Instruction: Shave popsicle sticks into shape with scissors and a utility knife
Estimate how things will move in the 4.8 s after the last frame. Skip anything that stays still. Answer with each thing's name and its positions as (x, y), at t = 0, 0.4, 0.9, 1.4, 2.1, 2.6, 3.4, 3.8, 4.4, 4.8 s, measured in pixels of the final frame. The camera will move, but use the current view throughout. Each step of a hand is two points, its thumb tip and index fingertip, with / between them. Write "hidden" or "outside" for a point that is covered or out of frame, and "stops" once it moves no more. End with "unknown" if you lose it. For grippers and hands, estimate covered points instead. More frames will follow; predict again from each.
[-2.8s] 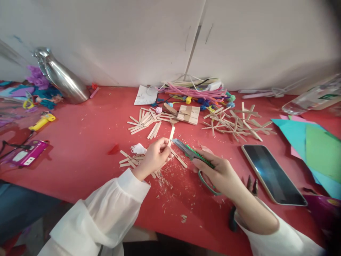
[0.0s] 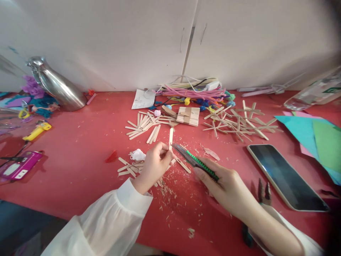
right hand: (196, 169)/(193, 168) (196, 169)/(192, 168) (196, 170)/(191, 165) (196, 171)/(191, 167) (196, 170)/(191, 165) (196, 172)/(193, 172) (197, 171)/(194, 174) (195, 171)/(194, 176) (198, 172)/(195, 161) (197, 170)/(194, 168)

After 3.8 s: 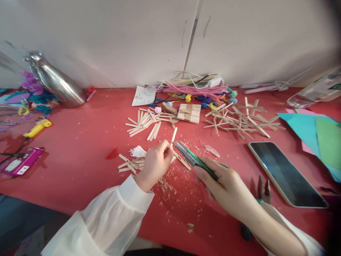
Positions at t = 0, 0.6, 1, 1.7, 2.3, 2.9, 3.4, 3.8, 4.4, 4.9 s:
right hand: (196, 168)/(194, 173) (198, 169)/(195, 158) (197, 167)/(194, 165) (196, 169)/(190, 162) (195, 166)/(191, 170) (197, 167)/(194, 158) (196, 167)/(191, 161) (194, 168)/(189, 164) (194, 165)/(194, 175) (196, 168)/(195, 166)

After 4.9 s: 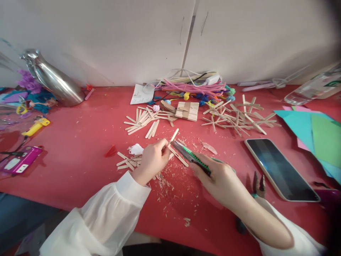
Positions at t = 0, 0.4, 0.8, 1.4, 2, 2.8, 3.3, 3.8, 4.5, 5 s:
right hand: (193, 164)/(191, 163) (193, 162)/(197, 169) (192, 160)/(195, 170) (193, 163)/(190, 155) (194, 162)/(194, 164) (192, 164)/(187, 163) (193, 164)/(191, 163) (193, 164)/(192, 166) (193, 165)/(190, 163) (192, 164)/(189, 162)

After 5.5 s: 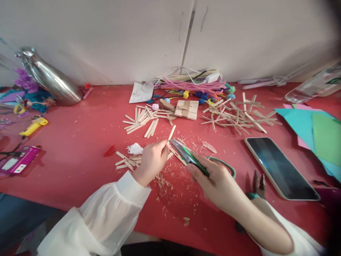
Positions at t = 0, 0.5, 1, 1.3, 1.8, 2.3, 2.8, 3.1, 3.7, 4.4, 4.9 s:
green and black utility knife: (190, 156) (187, 157) (192, 155) (192, 155) (191, 155) (190, 154) (188, 156) (199, 146) (196, 150) (193, 154) (191, 155)
left hand: (170, 144)/(170, 153) (171, 144)/(171, 153) (170, 143)/(171, 154) (170, 143)/(171, 152) (170, 145)/(172, 151) (172, 143)/(172, 150) (168, 148)/(168, 155) (167, 147)/(166, 154) (169, 143)/(169, 142) (169, 142)/(168, 147) (170, 143)/(169, 148)
right hand: (190, 164)/(186, 164) (189, 166)/(187, 157) (195, 163)/(192, 154) (194, 163)/(192, 162) (192, 164)/(188, 161) (192, 162)/(189, 157) (195, 162)/(191, 152) (200, 154)/(199, 145) (194, 156)/(192, 151) (195, 159)/(186, 146) (194, 161)/(185, 148)

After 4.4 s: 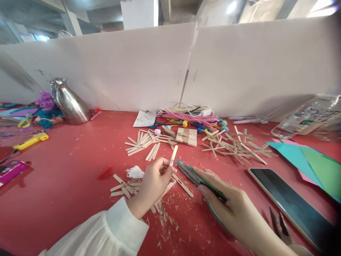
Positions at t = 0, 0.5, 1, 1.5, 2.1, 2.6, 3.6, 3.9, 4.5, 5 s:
green and black utility knife: (200, 180) (198, 182) (200, 183) (199, 185) (200, 184) (199, 186) (200, 188) (200, 184) (198, 185) (198, 186)
wooden popsicle stick: (173, 158) (173, 159) (173, 159) (177, 160) (174, 158) (177, 160) (179, 162) (178, 159) stops
left hand: (173, 166)/(173, 171) (174, 166)/(174, 173) (174, 166)/(172, 171) (173, 169)/(172, 175) (174, 165)/(172, 170) (174, 168)/(170, 176) (174, 170)/(173, 178) (175, 167)/(174, 172) (178, 165)/(175, 174) (176, 168)/(175, 176)
right hand: (203, 186)/(192, 171) (202, 189)/(190, 173) (206, 189)/(193, 173) (207, 193)/(194, 175) (206, 190)/(195, 171) (208, 195)/(194, 176) (208, 194)/(193, 175) (203, 191)/(192, 174) (207, 197)/(193, 176) (206, 195)/(193, 177)

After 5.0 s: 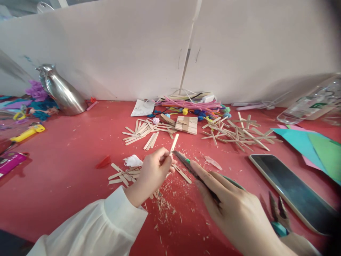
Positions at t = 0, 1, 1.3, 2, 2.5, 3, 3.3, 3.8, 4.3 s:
left hand: (173, 156)/(172, 164) (172, 156)/(170, 165) (171, 157)/(165, 167) (173, 154)/(170, 161) (173, 155)/(172, 161) (172, 153)/(169, 160) (172, 155)/(168, 161) (173, 158)/(170, 165) (170, 154)/(170, 165)
right hand: (203, 182)/(190, 164) (201, 177)/(190, 162) (205, 180)/(192, 164) (203, 176)/(193, 160) (203, 177)/(190, 162) (200, 178)/(190, 160) (198, 180)/(186, 158) (206, 182)/(189, 163) (202, 180)/(190, 163)

